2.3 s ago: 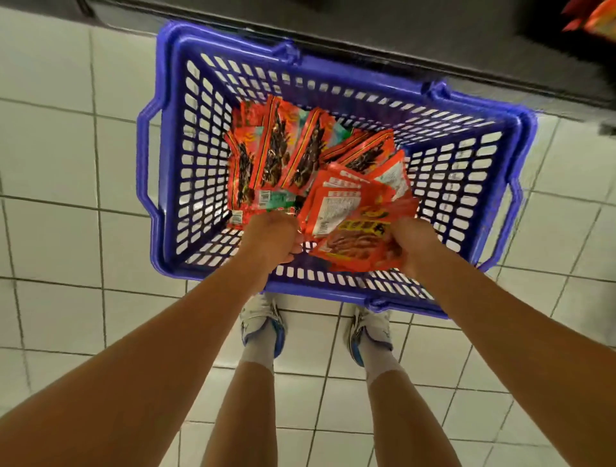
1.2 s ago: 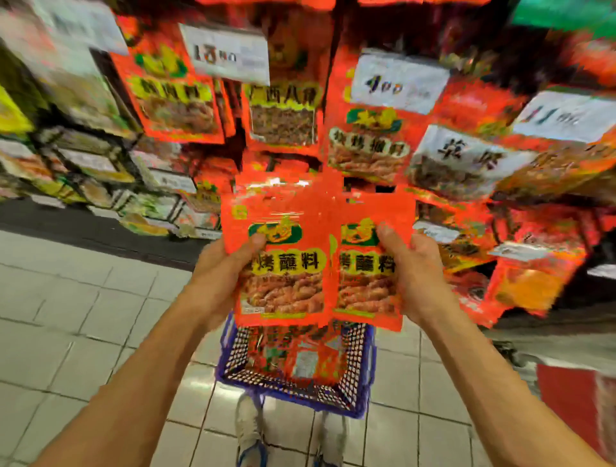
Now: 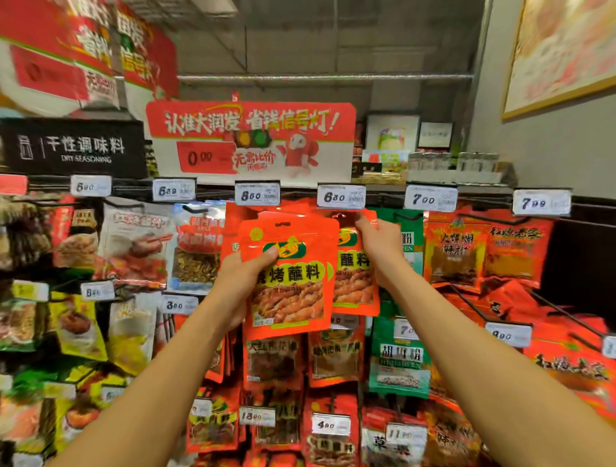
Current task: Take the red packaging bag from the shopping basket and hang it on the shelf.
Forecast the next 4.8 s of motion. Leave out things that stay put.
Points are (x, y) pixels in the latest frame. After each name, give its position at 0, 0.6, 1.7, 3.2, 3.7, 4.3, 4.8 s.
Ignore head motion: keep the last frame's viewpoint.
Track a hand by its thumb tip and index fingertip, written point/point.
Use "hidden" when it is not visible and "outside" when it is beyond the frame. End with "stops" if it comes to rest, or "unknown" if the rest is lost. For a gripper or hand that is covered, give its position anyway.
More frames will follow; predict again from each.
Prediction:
red barbecue seasoning bag: (289, 275) (304, 274) (310, 272) (338, 261) (338, 252) (334, 247) (334, 247)
left hand: (276, 252)/(276, 251) (294, 251)/(291, 249) (293, 230)/(303, 245) (330, 257)/(312, 249) (332, 256)/(320, 253) (303, 299)/(313, 303) outside
right hand: (358, 218)/(357, 234) (375, 225)/(375, 228) (364, 219)/(362, 240) (356, 241)/(378, 232) (357, 239)/(364, 237) (394, 311)/(386, 322) outside

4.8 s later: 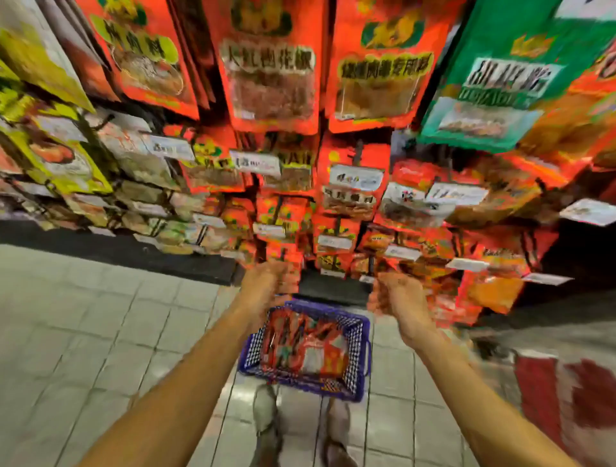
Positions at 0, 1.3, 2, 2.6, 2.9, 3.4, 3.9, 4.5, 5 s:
red barbecue seasoning bag: hidden (311, 369) (301, 346) (277, 264) (240, 133) outside outside outside outside
red barbecue seasoning bag: hidden (316, 356) (323, 346) (327, 269) (385, 146) outside outside hidden hidden
left hand: (286, 273)/(294, 275) (288, 361)/(291, 361) (296, 341)/(296, 336) (268, 256)/(267, 246) (217, 96)/(228, 100) outside unknown
right hand: (377, 285)/(371, 295) (315, 354)/(315, 356) (316, 331)/(314, 334) (335, 237)/(326, 240) (429, 66)/(417, 118) unknown

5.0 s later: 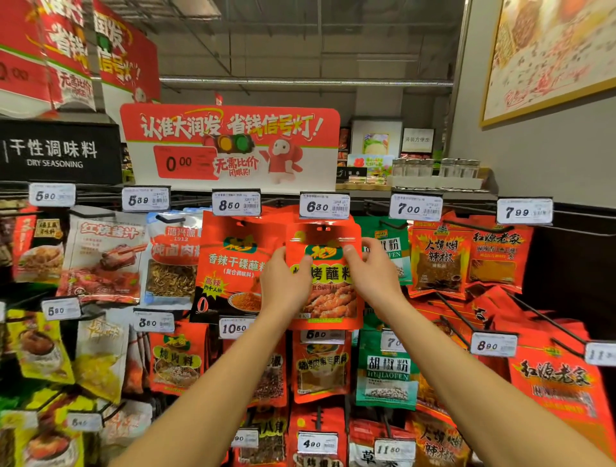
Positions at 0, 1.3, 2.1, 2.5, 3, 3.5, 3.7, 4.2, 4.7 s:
left hand: (309, 257)/(289, 251) (284, 315)/(297, 319) outside outside outside outside outside outside outside
right hand: (343, 248)/(356, 238) (371, 319)/(365, 325) outside outside outside outside outside outside outside

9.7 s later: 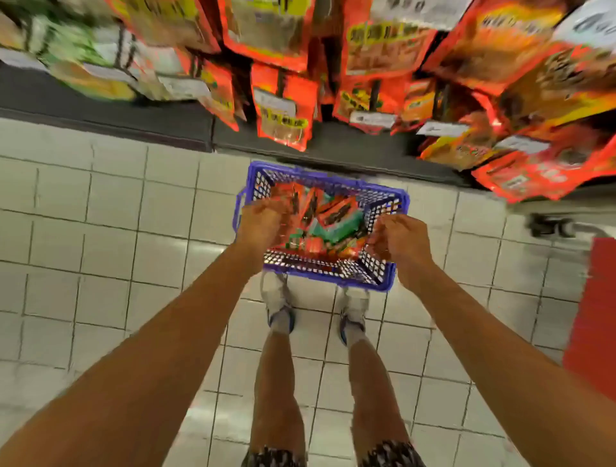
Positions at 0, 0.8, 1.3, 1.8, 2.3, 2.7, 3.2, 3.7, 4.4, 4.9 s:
red chili powder bag: hidden hidden (336, 256) (338, 257) (336, 257) (345, 240) (385, 165) hidden hidden hidden
red chili powder bag: hidden hidden hidden hidden (359, 245) (383, 226) (606, 139) hidden hidden hidden
left hand: (283, 210)/(293, 210) (296, 240)/(303, 241) (301, 243)/(307, 244) (325, 225)/(321, 210) (319, 269)/(323, 268) (330, 215)/(326, 209) (347, 93)/(338, 64) unknown
right hand: (381, 223)/(373, 230) (350, 209)/(342, 219) (343, 253)/(347, 250) (347, 250)/(346, 248) (348, 243)/(341, 246) (360, 231)/(358, 223) outside unknown

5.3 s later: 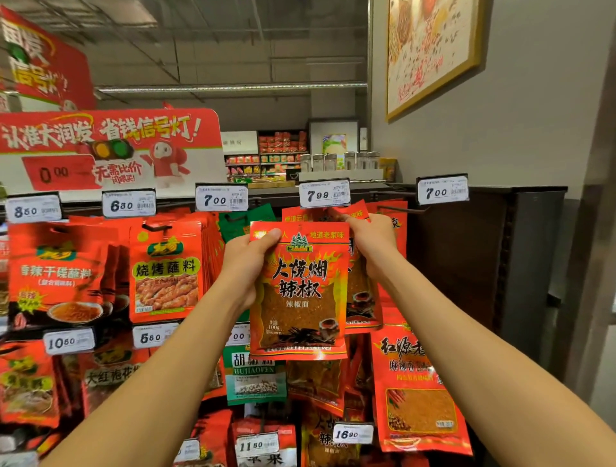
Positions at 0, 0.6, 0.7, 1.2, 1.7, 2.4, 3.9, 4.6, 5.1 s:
red chili powder bag: (299, 290) (298, 292) (300, 289) (328, 272) (328, 271) (326, 274) (319, 253) (319, 253) hidden
left hand: (279, 234)/(281, 240) (284, 236)/(286, 242) (284, 233)/(285, 238) (309, 219)/(309, 225) (308, 218)/(307, 222) (303, 258)/(302, 263) (278, 251)/(283, 253) outside outside
right hand: (338, 216)/(342, 229) (333, 223)/(339, 230) (332, 222)/(336, 230) (375, 200)/(354, 221) (347, 208)/(356, 218) (345, 246)/(351, 250) (352, 241)/(348, 243) outside outside

